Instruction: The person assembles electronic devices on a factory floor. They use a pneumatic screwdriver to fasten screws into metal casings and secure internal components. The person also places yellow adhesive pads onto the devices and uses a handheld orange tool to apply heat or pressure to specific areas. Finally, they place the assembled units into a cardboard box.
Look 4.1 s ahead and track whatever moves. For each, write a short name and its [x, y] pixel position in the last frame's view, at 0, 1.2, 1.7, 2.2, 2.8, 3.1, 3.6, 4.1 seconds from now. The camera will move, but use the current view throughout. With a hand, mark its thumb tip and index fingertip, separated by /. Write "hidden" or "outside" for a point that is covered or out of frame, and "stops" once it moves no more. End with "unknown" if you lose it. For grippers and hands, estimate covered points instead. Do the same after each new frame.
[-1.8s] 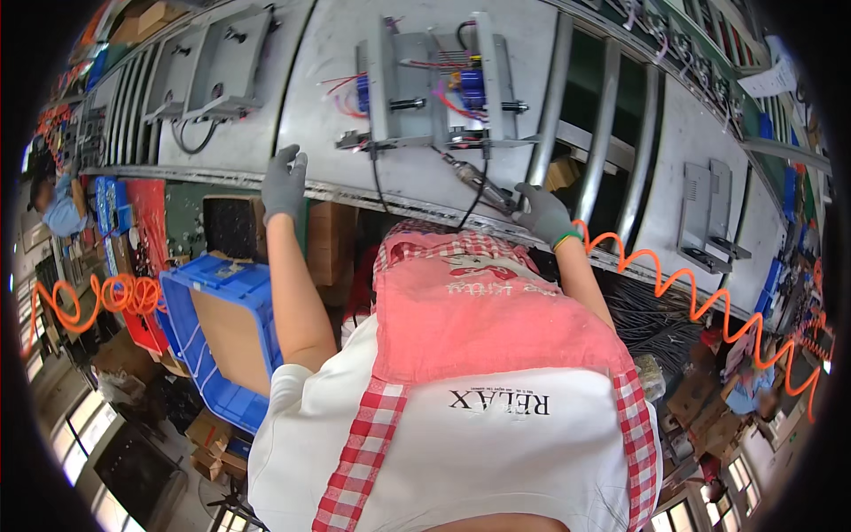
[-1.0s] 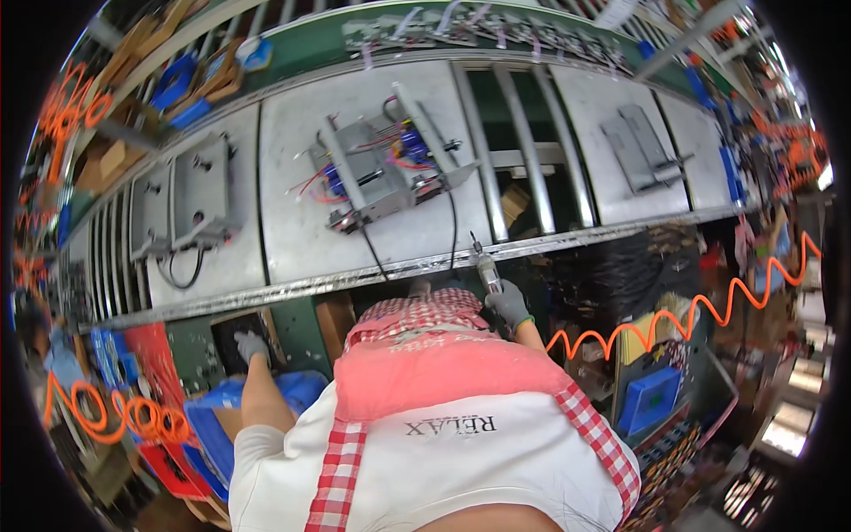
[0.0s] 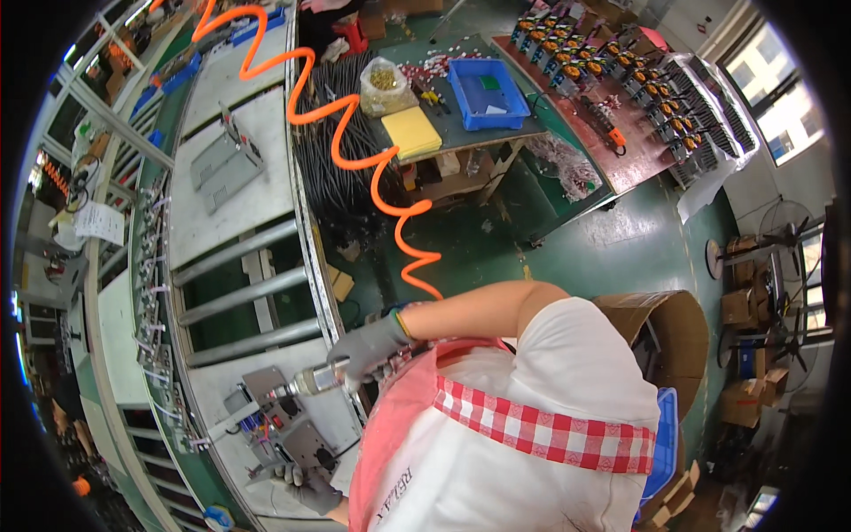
silver pneumatic screwdriver: [320, 379] [314, 329] [313, 315] [332, 317] [308, 358] [304, 364] [305, 365] [300, 357]
gray metal chassis with circuit board: [262, 406] [262, 406] [262, 406] [252, 391] [253, 405] [251, 403] [250, 401] [246, 393]
left hand: [271, 481]/[273, 472] [248, 335]/[260, 330] [244, 376]/[259, 368] [229, 409]/[232, 400] [250, 405]/[266, 422] [256, 402]/[268, 419] [254, 400]/[268, 415] [249, 389]/[263, 403]
right hand: [354, 390]/[353, 383] [339, 342]/[330, 330] [336, 334]/[335, 320] [343, 328]/[344, 311] [323, 363]/[324, 349] [317, 371]/[321, 356] [318, 372]/[322, 356] [313, 362]/[316, 350]

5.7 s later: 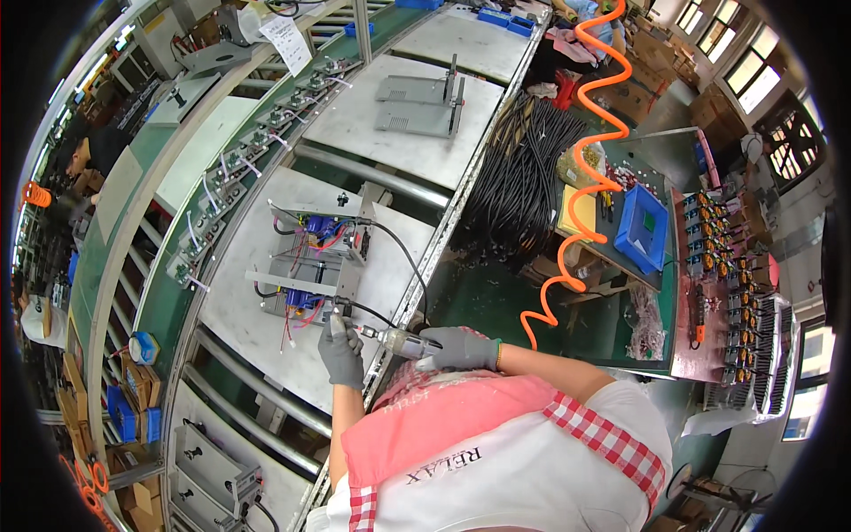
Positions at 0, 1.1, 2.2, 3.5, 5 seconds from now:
silver pneumatic screwdriver: [406, 344] [411, 252] [423, 346] [392, 375] [411, 351]
gray metal chassis with circuit board: [312, 286] [306, 306] [317, 309] stops
left hand: [329, 316]/[345, 323] [289, 332]/[301, 335] [360, 368]/[369, 365] [334, 367]/[333, 367] [349, 331]/[359, 333]
right hand: [416, 369]/[422, 355] [425, 274]/[424, 268] [437, 369]/[443, 358] [389, 389]/[390, 383] [422, 371]/[431, 360]

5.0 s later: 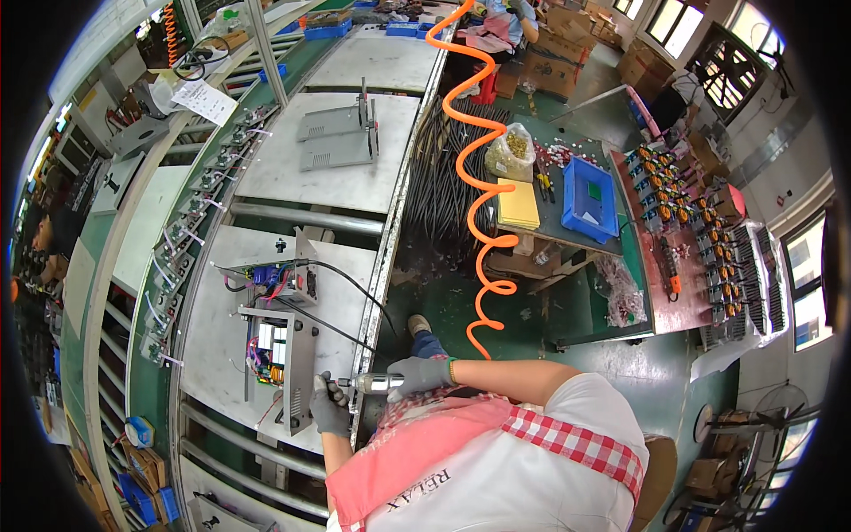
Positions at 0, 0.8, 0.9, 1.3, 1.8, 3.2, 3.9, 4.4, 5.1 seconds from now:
silver pneumatic screwdriver: [376, 384] [377, 352] [373, 349] [359, 340] [358, 339] [361, 335] [343, 350] [433, 259] [410, 295]
gray metal chassis with circuit board: [277, 275] [277, 275] [277, 275] [277, 275] [277, 275] [277, 275] [277, 275] [265, 290] [279, 303]
gray metal chassis with circuit board: [279, 362] [279, 350] [274, 342] [267, 351] [265, 351] [276, 352] [243, 382] [239, 394] [233, 411]
left hand: [315, 377]/[326, 376] [265, 347]/[254, 344] [270, 338]/[258, 339] [268, 332]/[265, 337] [267, 337]/[263, 341] [275, 344]/[257, 346] [255, 367]/[242, 365] [271, 313]/[276, 322] [276, 309]/[279, 315]
right hand: [391, 402]/[399, 388] [387, 367]/[390, 352] [386, 365]/[388, 349] [369, 357]/[375, 344] [371, 354]/[370, 334] [366, 350]/[374, 345] [354, 362]/[362, 356] [431, 277]/[444, 285] [413, 316]/[425, 317]

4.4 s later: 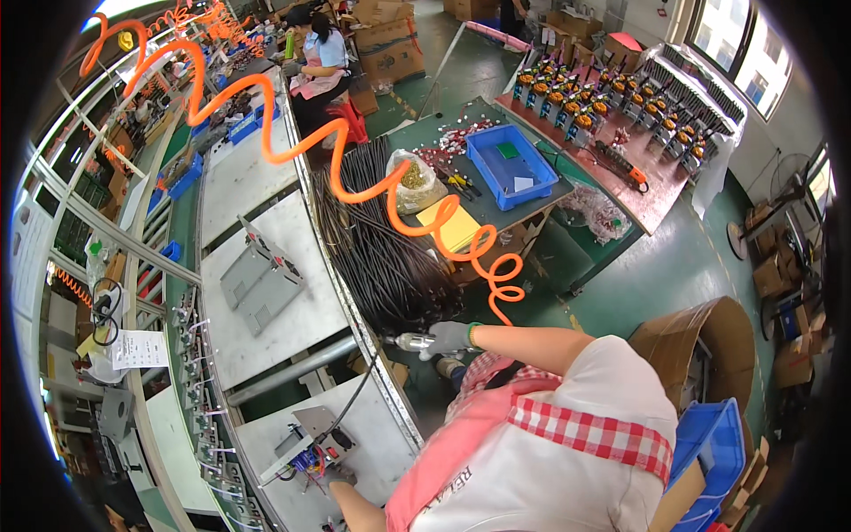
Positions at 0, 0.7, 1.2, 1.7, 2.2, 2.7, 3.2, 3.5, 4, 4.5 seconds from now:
silver pneumatic screwdriver: [415, 342] [420, 388] [428, 443] [452, 462] [452, 466] [453, 470] [433, 462] [426, 470] stops
gray metal chassis with circuit board: [308, 450] [327, 459] [341, 471] [341, 471] [341, 471] [341, 471] [341, 471] [338, 470] [342, 466] [342, 460]
left hand: [328, 459]/[337, 463] [329, 460]/[335, 464] [382, 461]/[384, 454] [384, 474]/[394, 471] [392, 484]/[397, 476] [406, 487]/[413, 478] [402, 498]/[400, 492] [392, 492]/[394, 491] stops
right hand: [425, 360]/[441, 354] [435, 404]/[446, 394] [452, 456]/[456, 439] [478, 474]/[475, 457] [475, 476]/[476, 461] [473, 475]/[467, 458] [452, 469]/[448, 452] [446, 476]/[442, 462] stops

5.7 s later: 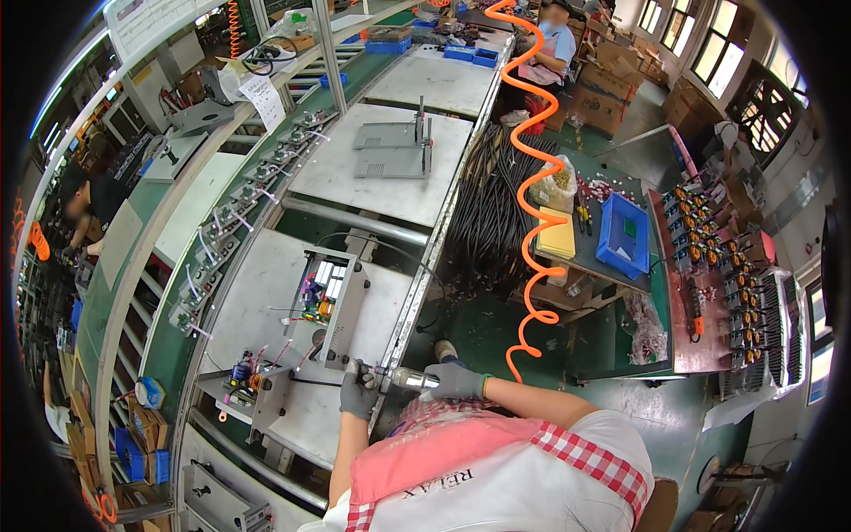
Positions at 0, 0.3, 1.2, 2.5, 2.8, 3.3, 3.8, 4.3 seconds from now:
silver pneumatic screwdriver: [412, 380] [417, 361] [424, 291] [402, 288] [397, 287] [428, 262] [395, 326] [408, 303]
gray metal chassis with circuit board: [330, 306] [330, 306] [325, 306] [322, 307] [319, 306] [317, 299] [272, 297] [296, 325]
left hand: [350, 361]/[360, 363] [357, 343]/[364, 346] [335, 283]/[340, 281] [329, 266]/[323, 274] [328, 266]/[322, 275] [332, 281]/[317, 291] [318, 285]/[306, 277] [380, 320]/[375, 326]
right hand: [421, 400]/[431, 388] [428, 382]/[436, 371] [438, 310]/[443, 303] [414, 306]/[417, 299] [410, 303]/[413, 299] [441, 279]/[445, 276] [416, 330]/[416, 320] [382, 304]/[378, 300]

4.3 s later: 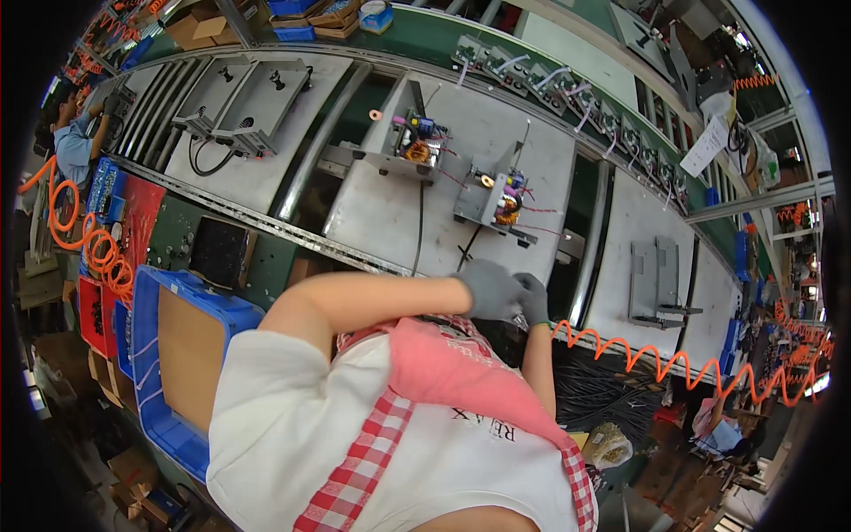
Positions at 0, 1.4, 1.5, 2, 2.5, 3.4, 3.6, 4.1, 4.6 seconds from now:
silver pneumatic screwdriver: [516, 317] hidden hidden hidden [501, 290] [501, 290] [501, 290] [501, 290] hidden
NBC-250 welder front panel: [471, 56] [477, 51] [480, 51] [428, 20] outside [547, 219] [520, 189] [519, 184] [522, 160]
NBC-250 welder front panel: [505, 70] [505, 60] [507, 59] [435, 30] [416, 41] [330, 107] [317, 110] [317, 123] [411, 96]
left hand: [511, 305]/[502, 295] [365, 163]/[353, 175] [365, 159]/[354, 171] [376, 118]/[368, 119] [387, 58]/[396, 54] [285, 129]/[307, 110] [281, 139]/[293, 109] [279, 131]/[309, 125] [367, 117]/[377, 119]
right hand: [513, 284]/[516, 279] [489, 80]/[491, 76] [492, 78]/[494, 74] [469, 53]/[465, 38] [492, 2]/outside [581, 225]/[577, 217] [548, 189]/[543, 195] [543, 185]/[556, 194] [442, 121]/[473, 93]

